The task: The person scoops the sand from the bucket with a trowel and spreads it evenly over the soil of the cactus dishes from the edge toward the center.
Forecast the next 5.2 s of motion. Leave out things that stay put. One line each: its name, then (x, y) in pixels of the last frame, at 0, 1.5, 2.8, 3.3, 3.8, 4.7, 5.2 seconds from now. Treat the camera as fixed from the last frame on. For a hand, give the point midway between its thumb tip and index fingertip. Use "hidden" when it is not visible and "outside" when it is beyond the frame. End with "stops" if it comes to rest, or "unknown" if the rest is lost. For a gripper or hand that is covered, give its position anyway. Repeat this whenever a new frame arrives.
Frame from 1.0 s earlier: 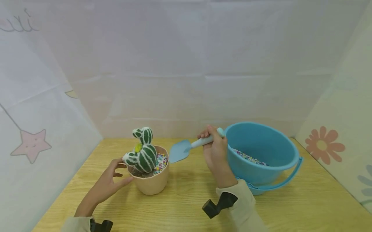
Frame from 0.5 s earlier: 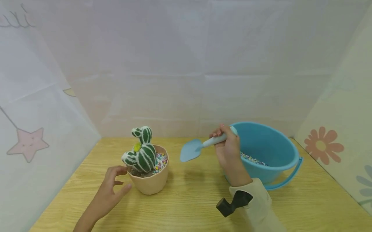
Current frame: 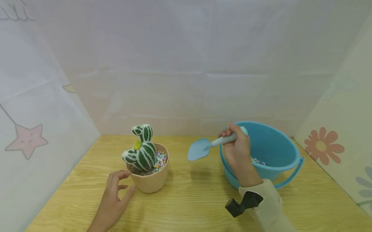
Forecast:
light blue toy trowel: (214, 144) (245, 137) (277, 140) (274, 143) (271, 145) stops
left hand: (136, 180) (192, 157) (229, 135) (238, 138) (240, 141) stops
right hand: (236, 128) (280, 118) (294, 121) unknown

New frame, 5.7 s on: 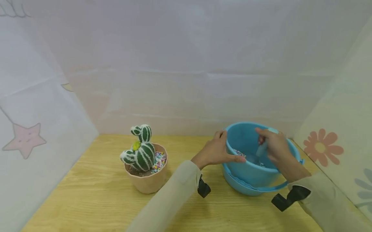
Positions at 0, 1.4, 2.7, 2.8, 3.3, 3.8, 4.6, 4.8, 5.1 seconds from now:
light blue toy trowel: (262, 149) (264, 141) (264, 141) (263, 141) (264, 143) (264, 143) (265, 139) (262, 140) (259, 139)
right hand: (265, 134) (307, 132) (307, 133) (308, 133) (304, 133) (305, 133) (309, 133) (306, 132) (302, 131)

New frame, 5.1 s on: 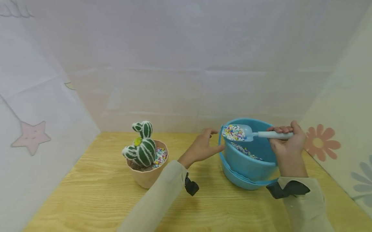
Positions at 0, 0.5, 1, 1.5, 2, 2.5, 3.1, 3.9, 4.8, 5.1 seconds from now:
light blue toy trowel: (257, 134) (251, 133) (245, 134) (239, 133) (231, 132) (223, 130) (214, 131) (201, 135) (190, 143) (190, 144)
left hand: (225, 139) (220, 139) (216, 140) (211, 141) (204, 145) (201, 152) (197, 158) (191, 169) (169, 176) (155, 173)
right hand: (298, 126) (291, 124) (284, 124) (277, 124) (267, 123) (259, 120) (249, 120) (235, 122) (223, 129) (221, 131)

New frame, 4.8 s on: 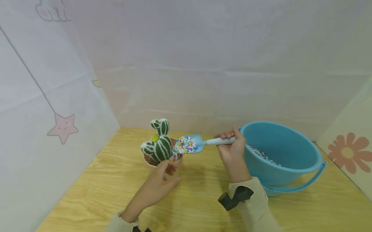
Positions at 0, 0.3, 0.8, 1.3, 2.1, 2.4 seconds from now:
left hand: (183, 174) (170, 169) (152, 168) (148, 155) (155, 154) unknown
right hand: (240, 130) (238, 132) (237, 133) (235, 135) (233, 134) unknown

